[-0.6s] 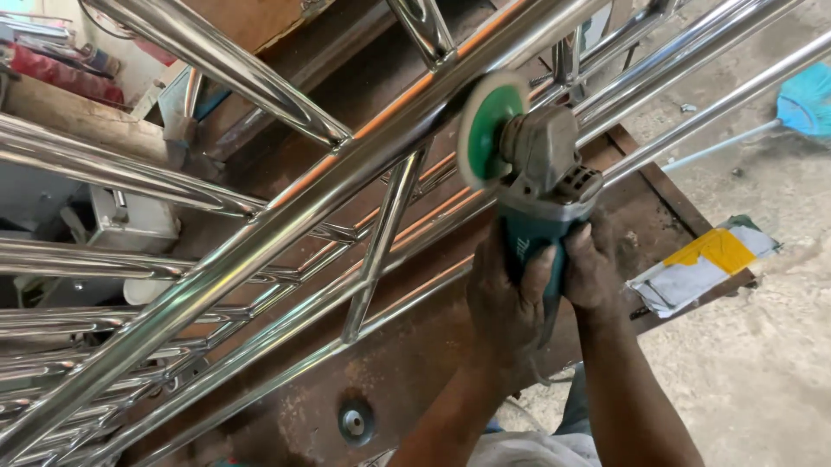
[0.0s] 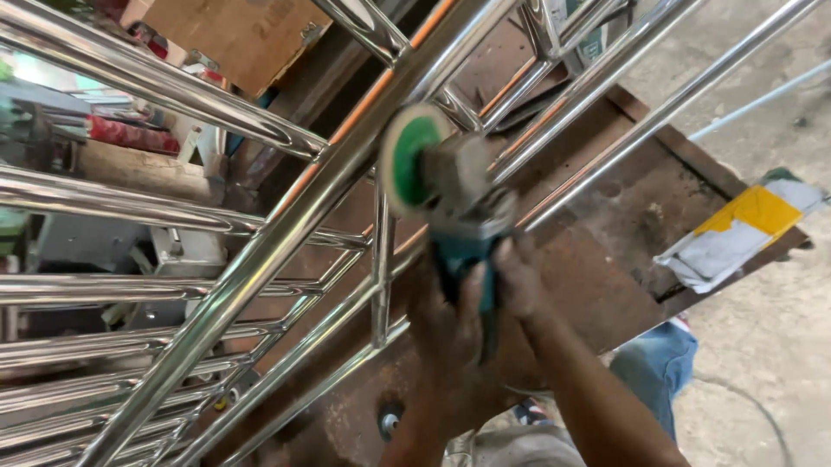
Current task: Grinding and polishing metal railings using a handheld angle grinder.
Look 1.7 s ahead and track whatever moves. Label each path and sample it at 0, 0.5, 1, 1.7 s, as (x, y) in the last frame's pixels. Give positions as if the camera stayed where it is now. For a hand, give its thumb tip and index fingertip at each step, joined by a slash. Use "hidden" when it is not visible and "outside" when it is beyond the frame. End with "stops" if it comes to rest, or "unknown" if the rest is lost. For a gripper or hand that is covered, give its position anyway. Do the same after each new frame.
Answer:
teal angle grinder with green polishing disc: (465, 227) (480, 173) (440, 211) (493, 273)
left hand: (484, 273)/(450, 248) (493, 201)/(470, 194) (436, 234)/(447, 228) (476, 295)/(499, 285)
right hand: (507, 252)/(503, 229) (506, 185)/(487, 180) (433, 205)/(442, 216) (471, 277)/(506, 272)

